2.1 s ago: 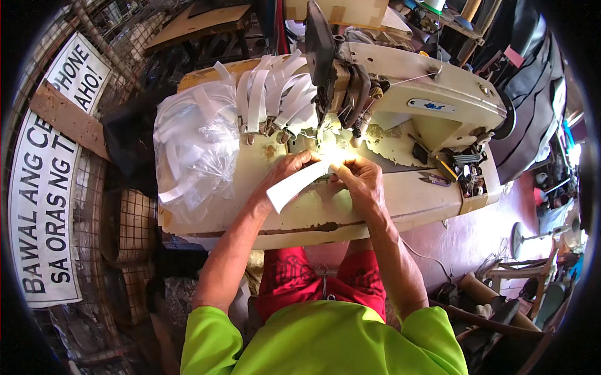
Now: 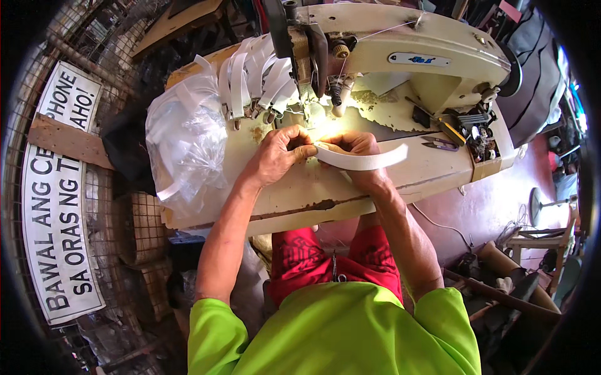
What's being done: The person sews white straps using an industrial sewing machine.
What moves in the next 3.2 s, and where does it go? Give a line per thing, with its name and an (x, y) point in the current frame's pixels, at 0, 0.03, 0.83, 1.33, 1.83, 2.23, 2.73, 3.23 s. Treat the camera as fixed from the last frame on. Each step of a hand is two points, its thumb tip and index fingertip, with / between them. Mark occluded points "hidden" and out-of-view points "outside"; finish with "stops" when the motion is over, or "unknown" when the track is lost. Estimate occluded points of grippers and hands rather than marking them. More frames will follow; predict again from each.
white fabric strap: (361, 162) (363, 165) (362, 134) (348, 102) (345, 128) (349, 126) (345, 125) (347, 119)
left hand: (317, 150)/(312, 147) (317, 150)/(311, 147) (314, 139)/(310, 134) (303, 134)/(307, 128) (299, 138)/(305, 133) (301, 138)/(308, 128) (300, 142)/(307, 131) (299, 134)/(311, 124)
right hand: (321, 146)/(319, 147) (321, 147)/(319, 147) (327, 138)/(325, 142) (313, 123)/(316, 125) (342, 155)/(352, 165) (322, 142)/(320, 137) (320, 138)/(318, 123) (324, 135)/(322, 125)

